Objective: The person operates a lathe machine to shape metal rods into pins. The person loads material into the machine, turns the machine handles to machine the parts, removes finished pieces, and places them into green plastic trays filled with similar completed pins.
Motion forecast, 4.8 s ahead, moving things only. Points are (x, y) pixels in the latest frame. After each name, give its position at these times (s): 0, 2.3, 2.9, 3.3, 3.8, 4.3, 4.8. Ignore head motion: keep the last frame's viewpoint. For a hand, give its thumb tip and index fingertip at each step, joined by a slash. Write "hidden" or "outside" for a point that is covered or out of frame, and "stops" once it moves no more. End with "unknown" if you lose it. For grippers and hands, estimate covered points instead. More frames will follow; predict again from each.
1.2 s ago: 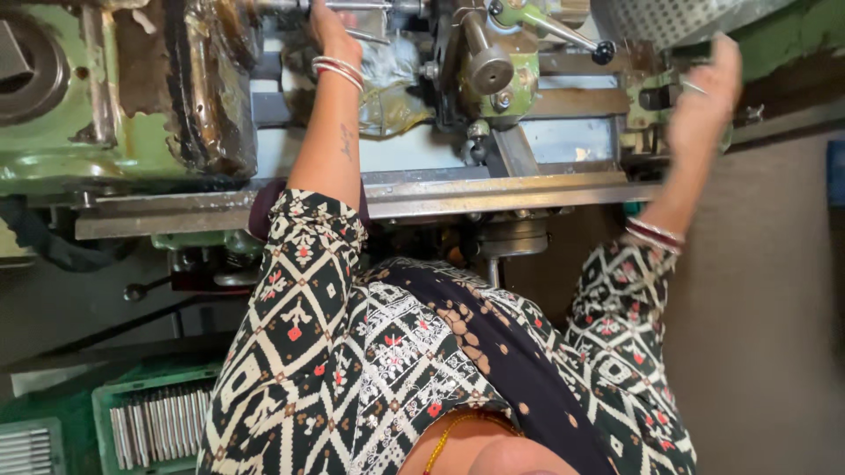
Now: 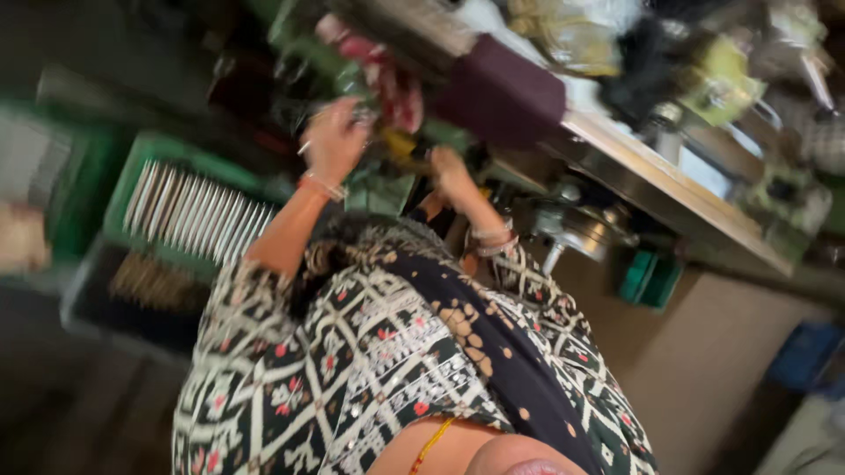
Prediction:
small metal hex key: hidden (514, 148) (503, 132) hidden hidden hidden (431, 105)
ring-shaped steel lathe dog: (362, 115) (512, 134) (499, 117) (482, 129) (450, 118) (469, 127) (416, 92)
steel rod: hidden hidden hidden hidden (143, 89) (320, 45) (394, 137)
left hand: (366, 121)/(354, 104) (163, 266)/(165, 269) (246, 268)/(248, 262) (242, 277)/(239, 271) (153, 81)/(156, 71) (329, 56)/(333, 40) (413, 102)/(417, 82)
right hand: (431, 144)/(426, 150) (520, 139)/(508, 145) (511, 121)/(502, 130) (490, 133)/(488, 142) (463, 117)/(456, 129) (478, 134)/(469, 143) (445, 103)/(437, 105)

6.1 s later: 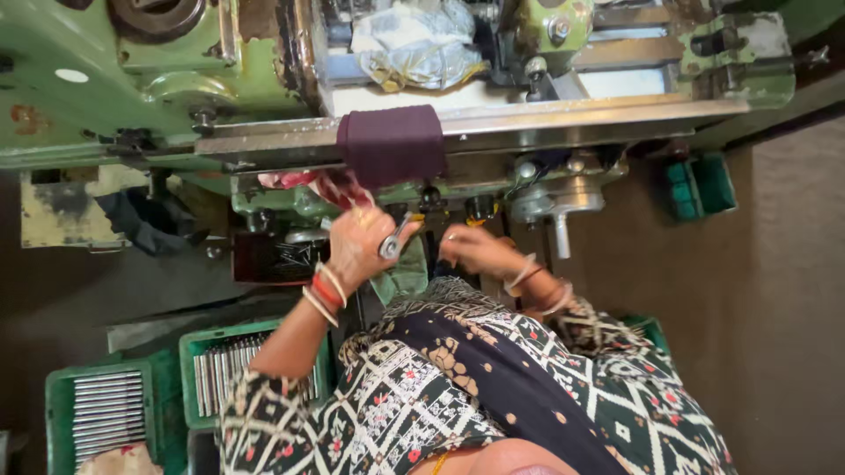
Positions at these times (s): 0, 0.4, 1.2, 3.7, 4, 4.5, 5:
ring-shaped steel lathe dog: (389, 245) (391, 150) outside hidden hidden hidden hidden
steel rod: (388, 248) outside outside hidden hidden hidden hidden
left hand: (418, 224)/(382, 237) outside outside unknown

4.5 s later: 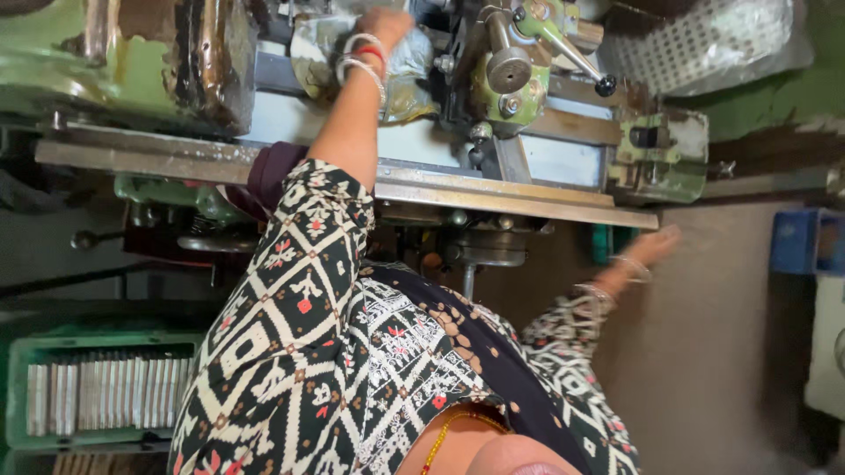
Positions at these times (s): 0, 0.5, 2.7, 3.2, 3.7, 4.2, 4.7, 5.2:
small metal hex key: hidden hidden (403, 203) (389, 181) hidden hidden hidden hidden
ring-shaped steel lathe dog: hidden hidden (393, 192) (376, 172) (296, 200) (196, 235) (200, 253) (233, 307)
steel rod: hidden hidden hidden (155, 449) (178, 376) (207, 281) (157, 275) (174, 308)
right hand: (663, 207)/(672, 195) (567, 244)/(567, 238) (402, 191)/(396, 201) (387, 175)/(382, 185) (252, 225)/(261, 222) (225, 232)/(219, 255) (230, 233)/(227, 240) (234, 290)/(257, 318)

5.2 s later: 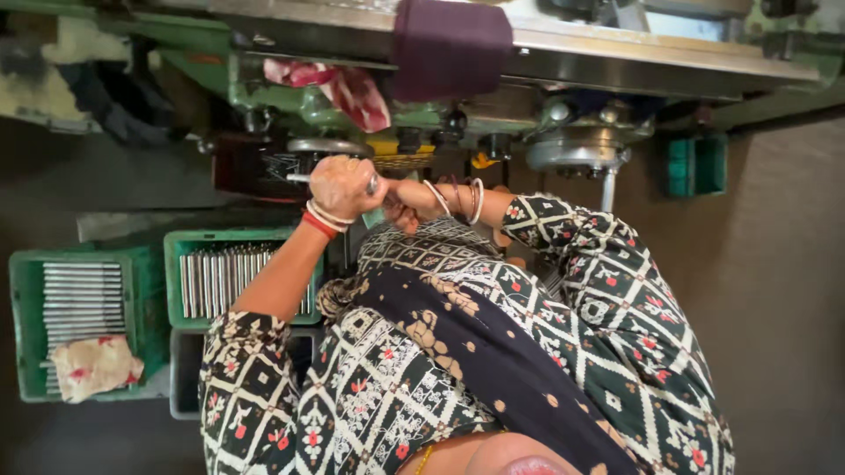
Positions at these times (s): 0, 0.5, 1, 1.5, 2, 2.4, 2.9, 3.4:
small metal hex key: hidden (455, 149) (455, 155) (501, 144) outside hidden hidden hidden
ring-shaped steel lathe dog: (371, 185) (260, 179) (269, 196) (357, 168) hidden hidden hidden hidden
steel rod: (325, 179) (257, 181) (269, 199) (356, 170) outside outside outside outside
left hand: (380, 167)/(362, 172) (282, 153)/(273, 181) (283, 171)/(273, 198) (379, 142)/(356, 163) outside outside outside outside
right hand: (368, 172)/(390, 199) (456, 141)/(457, 144) (460, 150)/(459, 156) (501, 146)/(498, 145) outside outside outside outside

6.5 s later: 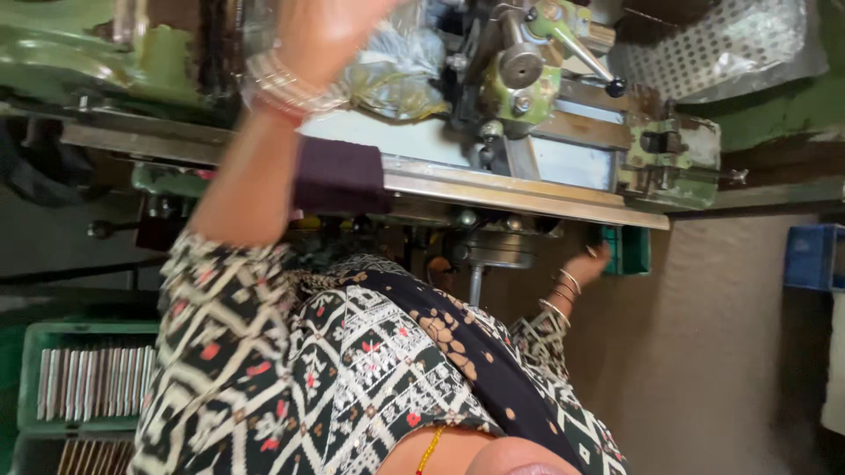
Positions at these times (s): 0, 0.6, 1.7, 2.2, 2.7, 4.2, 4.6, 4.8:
ring-shaped steel lathe dog: hidden (262, 225) (260, 217) (362, 158) (432, 184) (386, 195) (382, 206) (322, 205)
steel rod: hidden (250, 249) (265, 224) hidden hidden hidden hidden hidden
left hand: (327, 23)/(307, 3) (275, 220)/(253, 212) (277, 201)/(252, 201) unknown
right hand: (608, 242)/(618, 229) (331, 218)/(331, 227) (278, 193)/(275, 197) (376, 149)/(371, 153) (444, 177)/(437, 184) (398, 187)/(398, 194) (385, 195)/(381, 208) (324, 195)/(319, 209)

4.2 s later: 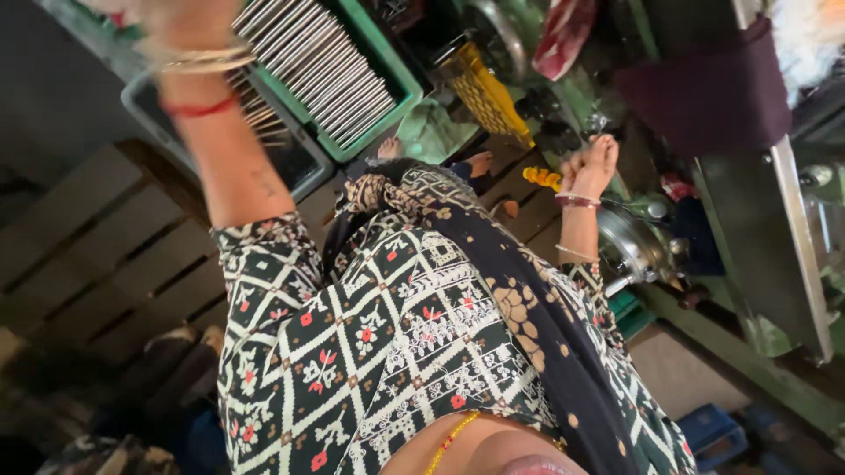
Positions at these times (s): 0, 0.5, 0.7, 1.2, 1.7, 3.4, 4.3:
ring-shaped steel lathe dog: (598, 124) (588, 131) (561, 80) (547, 53) (542, 55) hidden outside
steel rod: hidden hidden (535, 75) (502, 94) (494, 88) outside (835, 22)
right hand: (612, 128)/(601, 133) (596, 124)/(580, 131) (574, 74)/(554, 81) (566, 60)/(557, 51) (564, 72)/(557, 68) outside outside

